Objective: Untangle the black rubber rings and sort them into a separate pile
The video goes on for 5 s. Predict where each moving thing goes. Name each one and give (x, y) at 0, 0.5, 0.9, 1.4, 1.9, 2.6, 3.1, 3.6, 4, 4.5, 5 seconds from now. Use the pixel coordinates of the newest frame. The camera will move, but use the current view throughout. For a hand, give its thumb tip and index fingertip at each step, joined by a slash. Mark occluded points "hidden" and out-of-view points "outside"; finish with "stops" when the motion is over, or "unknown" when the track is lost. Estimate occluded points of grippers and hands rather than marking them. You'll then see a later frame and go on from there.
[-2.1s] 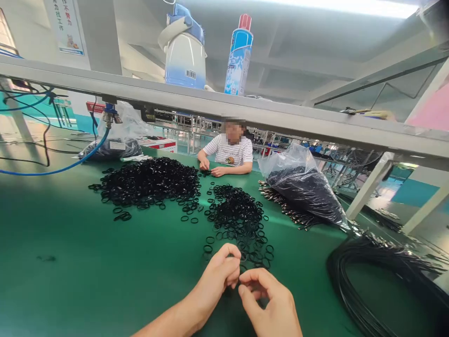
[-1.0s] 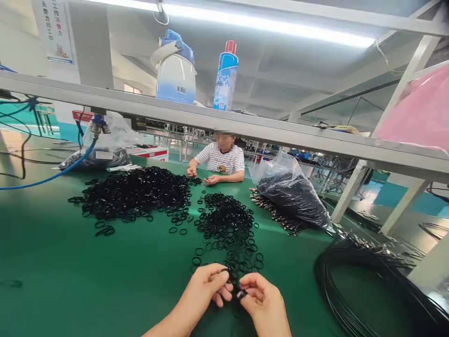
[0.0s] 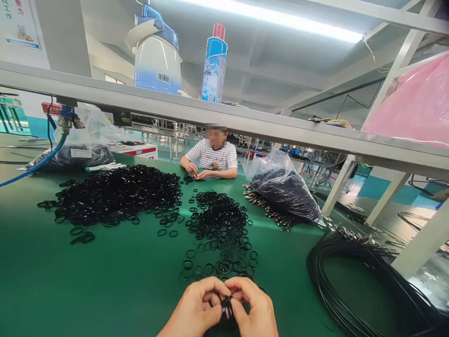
tangled bunch of black rubber rings: (227, 305) (218, 293) (218, 298) (215, 289) (217, 290) (206, 276) (217, 297) (215, 286) (207, 284) (224, 302) (217, 296)
left hand: (232, 309)/(229, 302) (222, 291)/(226, 288) (224, 291)/(227, 288) (221, 280)/(222, 281) (223, 282)/(224, 285) (207, 274)/(209, 280) (220, 296)/(226, 288) (219, 283)/(221, 284) (220, 278)/(220, 281) (230, 299)/(227, 306) (226, 286)/(222, 299)
right hand: (236, 303)/(223, 293) (244, 280)/(241, 279) (222, 305)/(221, 304) (226, 299)/(226, 309) (226, 298)/(227, 308) (246, 285)/(247, 295) (223, 296)/(224, 306) (246, 275)/(245, 285) (233, 286)/(232, 284) (234, 288)/(232, 287) (227, 296)/(226, 305)

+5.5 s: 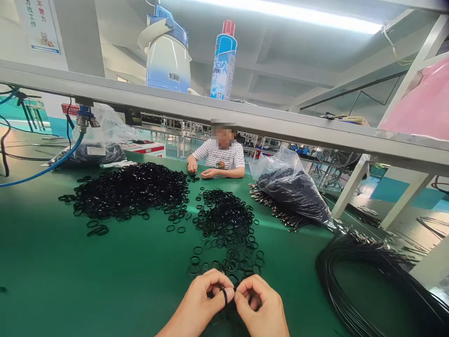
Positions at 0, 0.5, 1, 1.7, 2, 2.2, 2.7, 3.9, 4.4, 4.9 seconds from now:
tangled bunch of black rubber rings: (227, 295) (229, 301) (213, 278) (223, 286) (227, 286) (219, 286) hidden hidden hidden hidden
tangled bunch of black rubber rings: hidden hidden hidden hidden hidden hidden outside (216, 323) (224, 291) (228, 287)
left hand: (231, 290)/(231, 297) (221, 302)/(228, 305) (209, 276)/(213, 282) (224, 282)/(236, 285) (225, 288)/(235, 279) (220, 285)/(234, 285) (222, 284)/(233, 299) (224, 316)/(221, 320) (221, 294)/(221, 288) (232, 281)/(223, 279)
right hand: (239, 294)/(237, 302) (237, 301)/(236, 310) (258, 285)/(259, 293) (253, 283)/(255, 296) (240, 283)/(239, 282) (259, 271)/(256, 272) (270, 272)/(259, 272) (253, 288)/(247, 279) (230, 293)/(227, 291) (231, 298)/(230, 308)

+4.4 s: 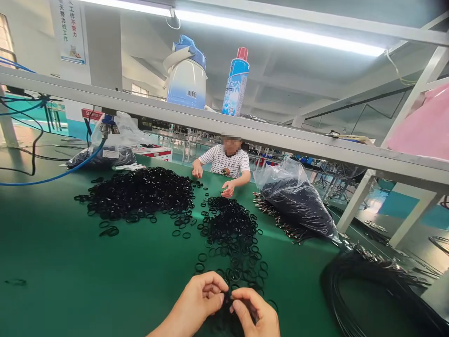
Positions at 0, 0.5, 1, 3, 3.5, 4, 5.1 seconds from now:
tangled bunch of black rubber rings: (228, 300) (232, 295) (215, 284) hidden hidden hidden hidden
left hand: (226, 301)/(226, 296) (237, 289)/(228, 286) (224, 282)/(221, 281) (210, 293)/(223, 294) (234, 292)/(238, 299) (231, 282)/(225, 302) (237, 293)/(232, 306)
right hand: (235, 302)/(231, 299) (235, 307)/(234, 317) (271, 289)/(268, 290) unknown

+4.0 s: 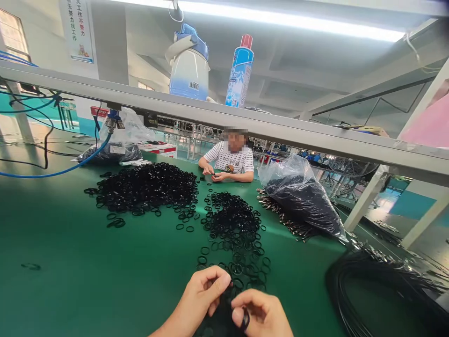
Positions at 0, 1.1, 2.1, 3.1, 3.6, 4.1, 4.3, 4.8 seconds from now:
tangled bunch of black rubber rings: (232, 304) (237, 308) (235, 304) (241, 293) (234, 290) (230, 298) (226, 278) (220, 264)
left hand: (232, 274)/(226, 294) (238, 286)/(233, 298) (241, 287)/(235, 298) (235, 279)/(232, 293) (232, 281)/(229, 293) (238, 287)/(229, 293) (228, 268)/(222, 271) (226, 263)/(224, 260)
right hand: (232, 310)/(229, 311) (252, 296)/(241, 295) (234, 294)/(235, 293) (243, 290)/(243, 290) (252, 288)/(249, 279) (239, 297)/(238, 303) (246, 293)/(244, 297) (252, 290)/(244, 279)

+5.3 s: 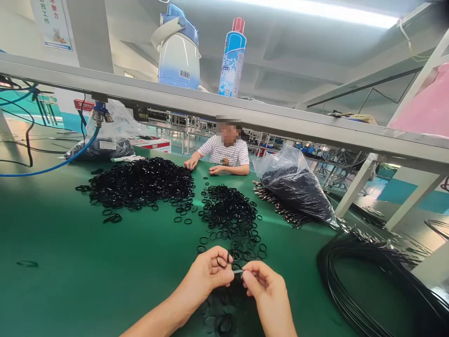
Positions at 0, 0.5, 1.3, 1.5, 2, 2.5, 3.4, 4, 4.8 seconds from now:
tangled bunch of black rubber rings: hidden hidden hidden hidden hidden hidden outside (235, 288) (236, 281)
left hand: (237, 273)/(231, 264) (228, 267)/(223, 285) (228, 272)/(234, 284) (233, 281)/(240, 293) (226, 266)/(230, 270) (221, 265)/(232, 269) (222, 264)/(230, 268) (242, 279)/(242, 275) (238, 273)/(233, 278)
right hand: (244, 271)/(241, 275) (243, 302)/(229, 291) (255, 289)/(244, 282) (255, 309)/(244, 311) (255, 273)/(250, 276) (246, 296)/(232, 282) outside (236, 284)/(237, 281) (247, 279)/(244, 270)

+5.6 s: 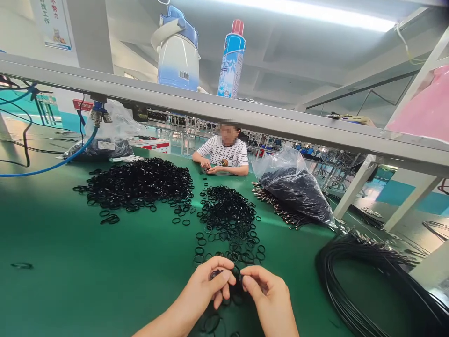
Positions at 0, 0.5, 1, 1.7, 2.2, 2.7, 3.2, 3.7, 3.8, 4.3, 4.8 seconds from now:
tangled bunch of black rubber rings: (235, 280) (232, 290) (237, 280) (235, 277) (240, 278) (235, 280) (230, 289) stops
small bunch of black rubber rings: hidden hidden hidden hidden hidden hidden hidden (168, 336) (185, 314) (234, 290) (225, 279)
left hand: (235, 270)/(235, 268) (236, 288)/(238, 262) (237, 277)/(242, 282) (233, 272)/(233, 271) (237, 275)/(236, 276) (231, 265)/(230, 270) (231, 266)/(235, 269) outside (194, 329)/outside (233, 295)/(230, 300) (215, 265)/(215, 273)
right hand: (243, 277)/(236, 277) (240, 286)/(232, 289) (244, 272)/(243, 277) (255, 269)/(252, 267) (247, 275)/(247, 274) (254, 280)/(244, 271) (255, 296)/(239, 297) (251, 303)/(241, 305) (245, 297)/(239, 294) (238, 295)/(237, 286) (245, 281)/(247, 287)

